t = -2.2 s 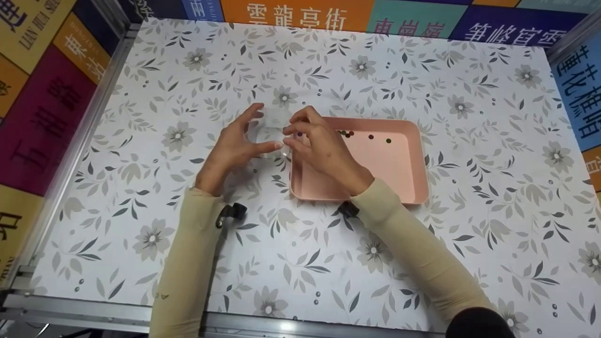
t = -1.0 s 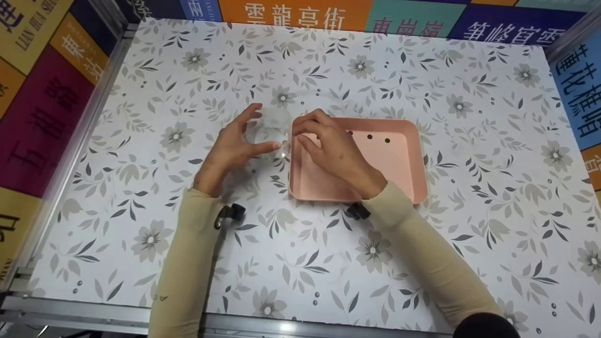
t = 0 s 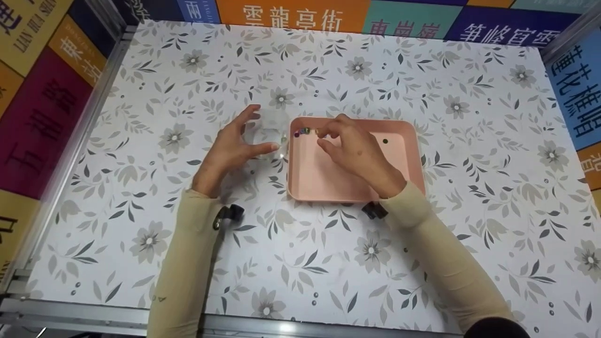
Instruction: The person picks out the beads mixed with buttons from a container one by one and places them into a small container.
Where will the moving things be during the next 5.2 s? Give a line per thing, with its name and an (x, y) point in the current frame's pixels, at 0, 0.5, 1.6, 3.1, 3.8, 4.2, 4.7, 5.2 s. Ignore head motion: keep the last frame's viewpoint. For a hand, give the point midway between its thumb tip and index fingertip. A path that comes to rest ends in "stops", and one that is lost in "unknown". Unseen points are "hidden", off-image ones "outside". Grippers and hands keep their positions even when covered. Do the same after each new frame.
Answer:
right hand: (324, 136) (338, 128) (343, 123) (335, 134) (334, 135) (336, 136) (337, 137) (337, 131)

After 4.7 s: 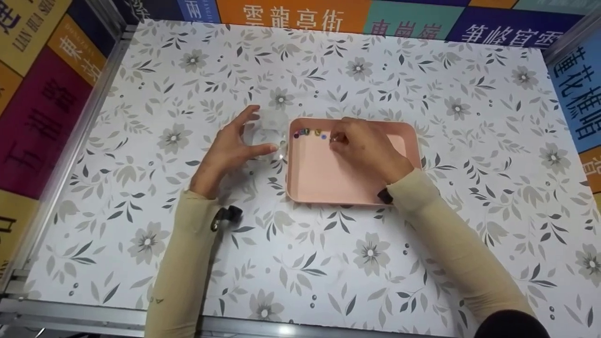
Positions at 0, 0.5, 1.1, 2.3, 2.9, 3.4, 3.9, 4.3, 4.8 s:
amber-tinted glass bead: (332, 139) (334, 134) (332, 133) (327, 124) (322, 123) (314, 122) (308, 125) (301, 126) (296, 126)
right hand: (336, 138) (337, 133) (336, 128) (332, 122) (326, 122) (321, 121) (313, 123) (307, 125) (301, 125)

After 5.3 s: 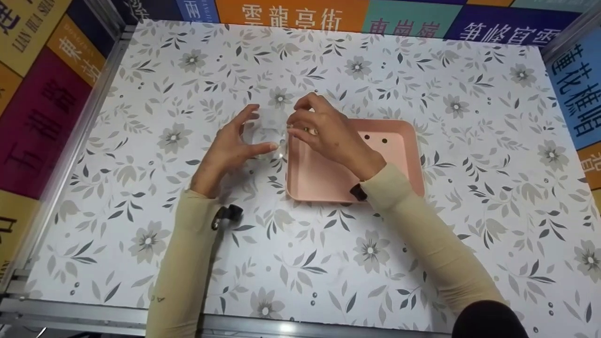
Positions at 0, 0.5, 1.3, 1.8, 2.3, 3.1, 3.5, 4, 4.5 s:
amber-tinted glass bead: (289, 127) (284, 129) (281, 133) (270, 129) stops
right hand: (295, 125) (289, 127) (286, 131) (288, 132) (295, 130) (311, 120) (317, 120) (322, 126) (323, 130)

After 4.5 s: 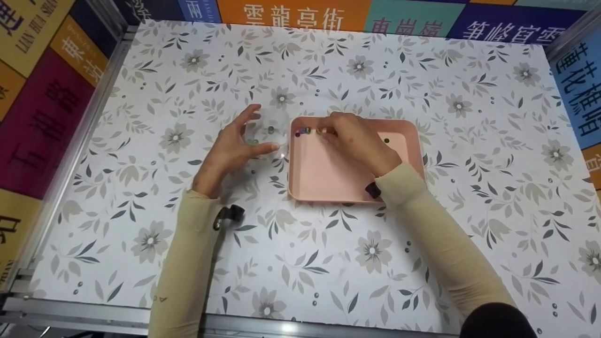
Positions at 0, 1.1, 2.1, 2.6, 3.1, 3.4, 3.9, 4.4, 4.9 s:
yellow glass bead: (319, 131) (321, 135) (320, 130) (320, 127) (318, 126) (314, 126) (309, 125) (303, 126) (299, 127)
right hand: (325, 129) (325, 135) (322, 129) (324, 126) (321, 124) (316, 124) (311, 123) (306, 124) (302, 126)

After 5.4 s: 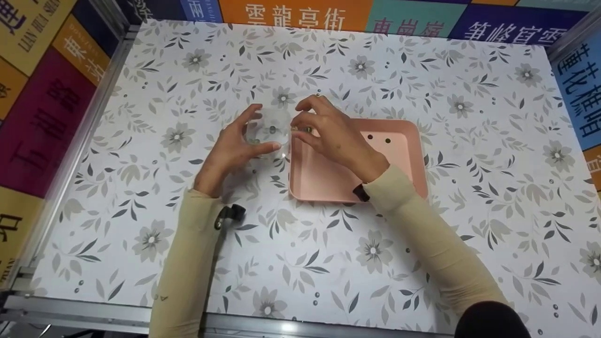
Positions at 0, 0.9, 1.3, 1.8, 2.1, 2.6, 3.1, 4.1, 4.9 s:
right hand: (299, 129) (291, 133) (291, 132) (294, 132) (300, 131) (313, 124) (310, 128) (315, 134) (308, 132)

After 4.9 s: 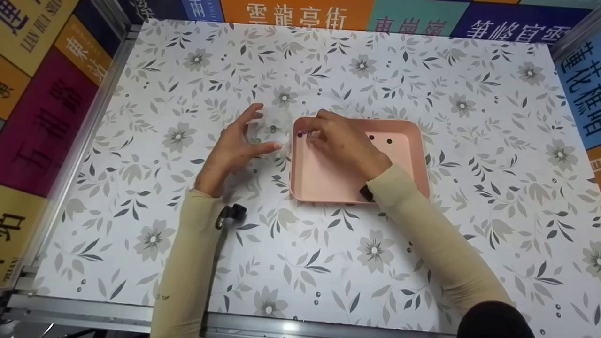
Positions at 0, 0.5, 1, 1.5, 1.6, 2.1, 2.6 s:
green glass bead: (311, 134) (308, 129) (304, 128) (300, 128) (298, 128) (294, 129) (286, 135)
right hand: (310, 132) (313, 127) (307, 126) (303, 127) (303, 126) (298, 128) (295, 129)

